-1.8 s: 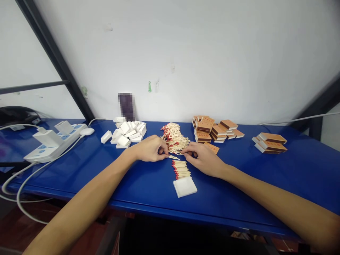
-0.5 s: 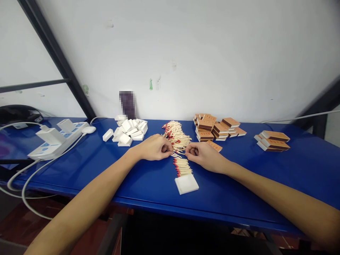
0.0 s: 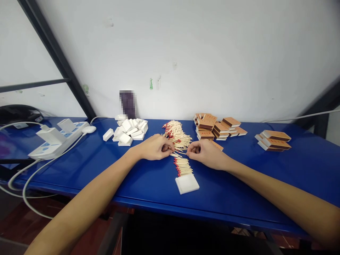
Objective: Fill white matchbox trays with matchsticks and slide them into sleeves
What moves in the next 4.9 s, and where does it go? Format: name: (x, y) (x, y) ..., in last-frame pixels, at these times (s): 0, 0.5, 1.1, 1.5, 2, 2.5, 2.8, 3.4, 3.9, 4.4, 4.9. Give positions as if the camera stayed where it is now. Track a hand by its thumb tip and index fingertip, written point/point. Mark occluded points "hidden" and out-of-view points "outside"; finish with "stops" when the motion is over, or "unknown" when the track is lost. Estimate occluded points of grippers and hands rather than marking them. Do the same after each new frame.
white matchbox tray: (187, 184) (187, 184) (187, 184) (187, 184) (187, 184) (187, 184) (187, 184) (187, 184) (187, 184) (176, 190) (161, 151)
left hand: (168, 152)/(174, 154) (167, 152)/(174, 155) (164, 152)/(170, 154) (166, 154)/(172, 155) (168, 157)/(170, 154) (169, 156)/(171, 155) (170, 156)/(171, 155) (173, 157)/(174, 157) (201, 213)/(191, 183) (174, 201)/(171, 200) (160, 151)/(155, 154)
right hand: (189, 155)/(189, 158) (187, 155)/(186, 159) (190, 155)/(188, 156) (186, 154)/(184, 156) (185, 154)/(180, 156) (184, 153)/(181, 156) (186, 152)/(181, 156) (188, 154)/(183, 157) (186, 157)/(180, 155) (184, 165)/(175, 158) (183, 179)/(175, 158)

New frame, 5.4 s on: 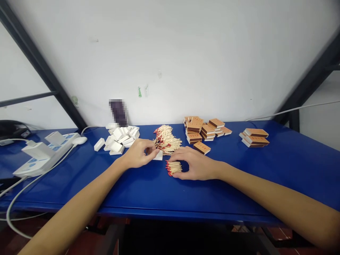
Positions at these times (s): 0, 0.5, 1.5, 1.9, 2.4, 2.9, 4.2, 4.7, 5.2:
white matchbox tray: (156, 155) (157, 163) (156, 164) (158, 164) (160, 165) (161, 166) (169, 174) (169, 175) (172, 178)
bunch of red-tipped matchsticks: (174, 168) (174, 166) (176, 165) (174, 166) (176, 166) (176, 165) (177, 160) (176, 160) (173, 175)
left hand: (159, 150)/(151, 156) (158, 163)/(152, 165) (165, 174)/(166, 160) (168, 174)/(168, 164) (170, 173)/(170, 164) (170, 173)/(170, 166) (171, 185)/(169, 171) (169, 186)/(164, 171) (173, 192)/(162, 174)
right hand: (173, 176)/(169, 165) (173, 171)/(170, 166) (176, 170)/(170, 166) (174, 169)/(170, 166) (177, 171)/(172, 166) (176, 170)/(173, 165) (174, 162)/(171, 162) (174, 163)/(171, 163) (169, 180)/(167, 179)

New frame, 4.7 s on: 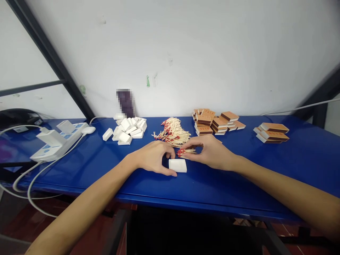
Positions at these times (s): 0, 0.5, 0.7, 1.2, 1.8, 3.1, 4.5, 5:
bunch of red-tipped matchsticks: (186, 152) (182, 166) (182, 167) (180, 166) (179, 165) (175, 167) stops
left hand: (177, 177)/(173, 162) (182, 182)/(170, 165) (182, 182)/(170, 165) (181, 181)/(170, 165) (177, 176)/(171, 163) (177, 161)/(171, 164) (170, 153)/(167, 158) (172, 157)/(170, 159)
right hand: (183, 154)/(180, 154) (178, 171)/(175, 170) (178, 172)/(176, 171) (181, 167)/(177, 168) (190, 161)/(193, 161) (183, 164)/(191, 170) (179, 162)/(175, 164) (183, 156)/(180, 159)

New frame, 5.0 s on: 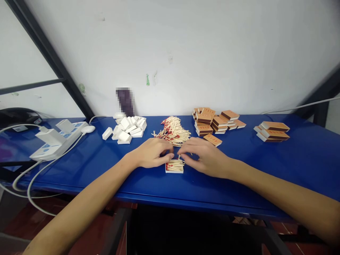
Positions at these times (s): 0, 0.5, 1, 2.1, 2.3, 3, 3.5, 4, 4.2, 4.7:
small bunch of a few matchsticks: (179, 157) hidden hidden (190, 154) (183, 154) stops
left hand: (172, 156)/(170, 158) (175, 172)/(187, 165) (177, 173)/(185, 166) (183, 178)/(184, 164) (179, 158)/(179, 153) (178, 157)/(178, 154) (176, 157)/(178, 155) stops
right hand: (183, 155)/(180, 158) (186, 155)/(181, 157) (187, 158)/(185, 160) (186, 155)/(183, 158) (190, 151)/(186, 152) (192, 153)/(192, 156) (185, 152)/(183, 152) (182, 157)/(181, 155) (183, 154)/(182, 156) (184, 154)/(181, 155)

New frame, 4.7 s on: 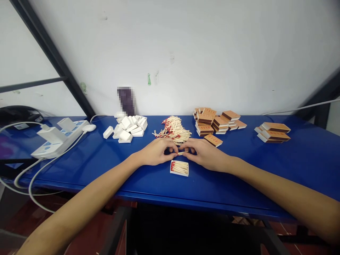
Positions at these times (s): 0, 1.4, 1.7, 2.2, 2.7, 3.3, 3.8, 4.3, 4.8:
white matchbox tray: (180, 169) (180, 165) (180, 165) (180, 165) (181, 165) (181, 165) (184, 164) (182, 159) (180, 159)
bunch of red-tipped matchsticks: (180, 168) (180, 163) (180, 163) (180, 163) (181, 163) (181, 163) (184, 162) (182, 158) (180, 158)
orange-brown matchbox sleeve: (213, 141) (213, 141) (213, 141) (213, 141) (213, 141) (213, 141) (213, 141) (210, 147) (196, 159)
small bunch of a few matchsticks: (181, 153) (181, 161) (180, 161) (180, 162) hidden hidden hidden hidden hidden
left hand: (175, 155)/(178, 155) (180, 173)/(173, 161) (180, 174)/(173, 160) (174, 161)/(174, 160) (180, 173)/(174, 160) (178, 157)/(174, 160) (181, 169)/(181, 154) (179, 164)/(176, 157) (178, 168)/(173, 159)
right hand: (184, 153)/(182, 154) (184, 163)/(181, 166) (185, 164)/(184, 166) (182, 165)/(183, 166) (191, 159)/(198, 164) (186, 170)/(181, 162) (188, 163)/(189, 154) (213, 152)/(211, 147) (200, 165)/(194, 157)

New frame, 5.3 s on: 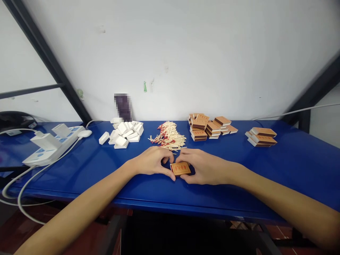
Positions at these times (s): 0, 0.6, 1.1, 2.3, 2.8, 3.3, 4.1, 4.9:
orange-brown matchbox sleeve: (181, 169) (178, 177) (201, 162) (261, 132) (256, 131) (259, 131) stops
orange-brown matchbox sleeve: (214, 126) (214, 126) (214, 126) (214, 126) (214, 126) (213, 125) (218, 143) (221, 145)
white matchbox tray: (121, 142) (121, 142) (121, 142) (121, 142) (121, 142) (121, 142) hidden (129, 141)
left hand: (178, 181)/(170, 166) (180, 198)/(168, 173) (179, 182)/(168, 166) (157, 153)/(152, 158) (155, 151)/(151, 156) (131, 135)/(133, 128) (134, 137)/(135, 133) (137, 138)/(136, 136)
right hand: (184, 177)/(178, 168) (181, 188)/(174, 178) (206, 167)/(197, 155) (249, 134)/(255, 121) (250, 132)/(252, 120) (215, 129)/(213, 123) (225, 145)/(217, 142) (194, 149)/(189, 147)

